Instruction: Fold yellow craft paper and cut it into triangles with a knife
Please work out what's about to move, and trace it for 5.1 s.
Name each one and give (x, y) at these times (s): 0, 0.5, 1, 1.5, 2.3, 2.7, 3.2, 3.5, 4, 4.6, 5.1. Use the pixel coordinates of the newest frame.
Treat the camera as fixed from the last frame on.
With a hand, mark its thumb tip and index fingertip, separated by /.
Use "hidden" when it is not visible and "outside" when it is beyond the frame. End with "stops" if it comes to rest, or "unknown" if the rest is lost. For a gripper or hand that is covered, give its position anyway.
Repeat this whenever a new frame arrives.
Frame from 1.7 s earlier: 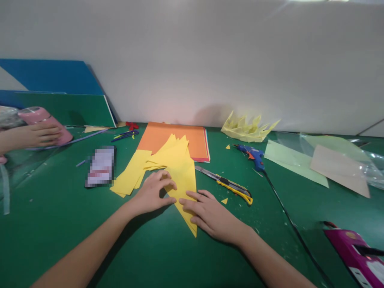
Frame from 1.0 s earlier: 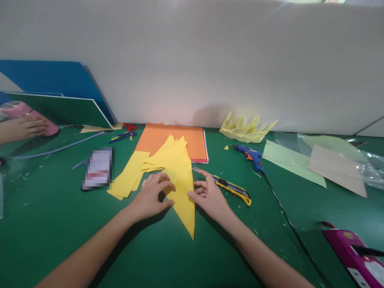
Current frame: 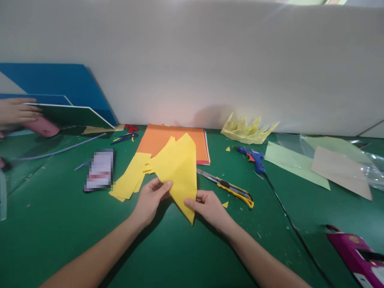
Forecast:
folded yellow craft paper sheet: (180, 174) (182, 175) (178, 172) (177, 170) (175, 170) (175, 170) (175, 182) (177, 194) stops
left hand: (174, 182)/(174, 180) (175, 181)/(168, 185) (172, 179)/(164, 183) (172, 176)/(164, 183) (170, 175)/(161, 181) (170, 175)/(159, 181) (171, 179)/(161, 182) (171, 189)/(160, 183) (170, 190)/(161, 187) (169, 191)/(162, 188) (170, 192)/(166, 191)
right hand: (183, 202)/(180, 201) (178, 204)/(182, 206) (177, 209)/(181, 210) (179, 204)/(182, 204) (181, 206)/(186, 215) (179, 208)/(187, 214) (179, 204)/(189, 216) (177, 213)/(170, 207) (176, 215)/(168, 202) (175, 217)/(168, 201) (174, 216)/(170, 205)

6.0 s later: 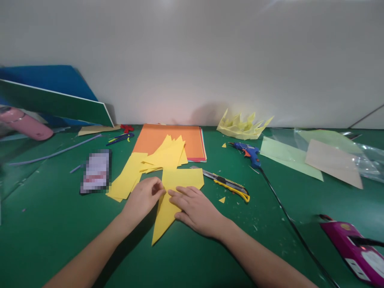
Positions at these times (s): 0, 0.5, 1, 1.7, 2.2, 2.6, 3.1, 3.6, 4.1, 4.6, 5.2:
folded yellow craft paper sheet: (174, 193) (174, 192) (175, 192) (175, 192) (177, 186) (174, 181) (179, 184) (179, 185) (173, 190) stops
left hand: (163, 189)/(160, 193) (162, 188)/(163, 191) (168, 195)/(165, 198) (172, 204)/(168, 206) (171, 197)/(166, 197) (172, 189)/(169, 189) (176, 193)/(174, 190) (178, 195)/(176, 192) (169, 199)/(167, 199) (165, 196)/(164, 205) (160, 200)/(161, 201)
right hand: (172, 214)/(167, 203) (172, 214)/(168, 203) (172, 212)/(167, 200) (170, 224)/(166, 200) (185, 203)/(175, 201) (183, 203)/(173, 203) (175, 223)/(168, 223) (176, 230)/(169, 227) (179, 206)/(176, 204) (177, 208)/(172, 204) (177, 209)/(172, 204)

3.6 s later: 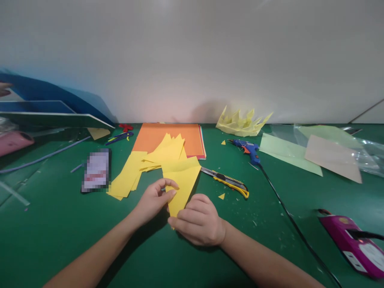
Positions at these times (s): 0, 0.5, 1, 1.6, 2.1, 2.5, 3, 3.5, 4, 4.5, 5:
folded yellow craft paper sheet: (179, 182) (173, 187) (171, 189) (171, 188) (172, 188) (171, 189) (172, 188) (171, 188) (172, 190) (173, 196) (175, 197)
left hand: (178, 192)/(176, 189) (169, 196)/(167, 196) (165, 194)/(164, 203) (160, 198)/(161, 199) (168, 224)/(169, 211) (167, 227)/(179, 202) (167, 227)/(180, 201) (169, 227)/(167, 210) (157, 240)/(157, 251) (166, 191)/(153, 168) (171, 200)/(164, 174)
right hand: (176, 226)/(169, 223) (179, 203)/(176, 201) (177, 205)/(172, 201) (177, 206)/(172, 202) (179, 206)/(173, 203) (178, 216)/(173, 213) (198, 180)/(196, 182) (190, 188)/(184, 182) (189, 193)/(181, 190) (192, 184)/(187, 171) (191, 187)/(188, 170)

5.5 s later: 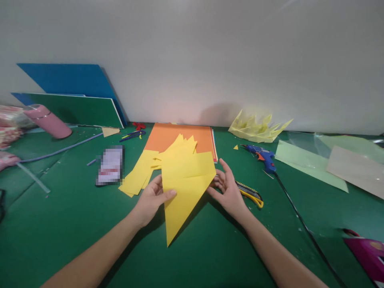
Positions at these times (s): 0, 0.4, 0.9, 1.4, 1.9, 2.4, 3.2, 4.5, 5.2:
folded yellow craft paper sheet: (184, 186) (194, 194) (199, 215) (188, 213) (190, 214) (189, 210) (185, 198) stops
left hand: (177, 190)/(174, 175) (185, 199)/(184, 185) (162, 189)/(171, 197) (163, 188)/(172, 188) (179, 203)/(192, 205) (183, 207)/(195, 205) (182, 201)/(187, 199) (183, 204)/(187, 203) (182, 206)/(188, 204)
right hand: (206, 186)/(216, 160) (209, 188)/(205, 191) (208, 202)/(211, 208) (208, 209)/(202, 214) (206, 216)/(200, 213) (215, 207)/(208, 215) (206, 198)/(218, 202) (205, 197)/(214, 199) (193, 211)/(192, 210)

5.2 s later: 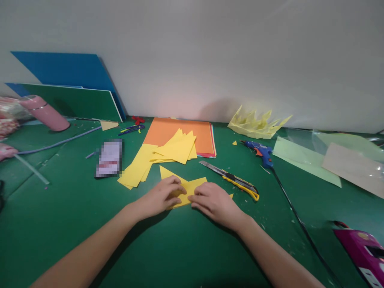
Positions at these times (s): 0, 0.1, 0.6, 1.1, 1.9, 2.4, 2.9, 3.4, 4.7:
yellow and black utility knife: (232, 178) (232, 178) (232, 178) (232, 178) (232, 179) (229, 180) (225, 186) (228, 190) (230, 198)
left hand: (180, 198)/(185, 196) (180, 198)/(186, 196) (174, 195)/(185, 197) (175, 201)/(186, 195) (175, 202)/(185, 196) (172, 201)/(182, 196) (182, 208)/(182, 194) (178, 195)/(186, 194) (179, 196)/(188, 193)
right hand: (190, 203)/(189, 202) (186, 209)/(183, 205) (175, 219)/(167, 210) (192, 210)/(183, 209) (222, 183)/(216, 187) (226, 180)/(214, 173) (217, 191)/(206, 187) (218, 192)/(208, 191) (221, 201)/(209, 194)

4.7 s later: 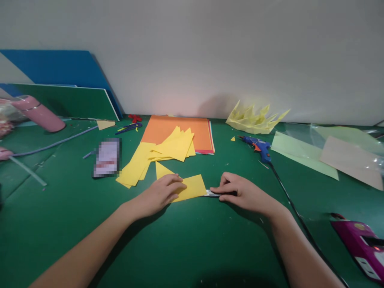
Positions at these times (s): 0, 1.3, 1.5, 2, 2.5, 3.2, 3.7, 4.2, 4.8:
yellow and black utility knife: (228, 194) (229, 192) (225, 192) (222, 198) (216, 201) (207, 203) (198, 204) (186, 217) (231, 174)
left hand: (177, 193)/(186, 190) (177, 194)/(183, 187) (177, 194)/(180, 191) (177, 193)/(178, 194) (175, 189)/(178, 194) (171, 190)/(179, 192) (172, 188)/(181, 192) (171, 187)/(179, 192) (180, 201)/(186, 181)
right hand: (219, 197)/(207, 191) (220, 194)/(209, 189) (216, 194)/(206, 190) (213, 201)/(202, 198) (207, 203)/(198, 198) (197, 205)/(190, 203) (187, 205)/(183, 203) (179, 223)/(172, 220) (222, 170)/(215, 165)

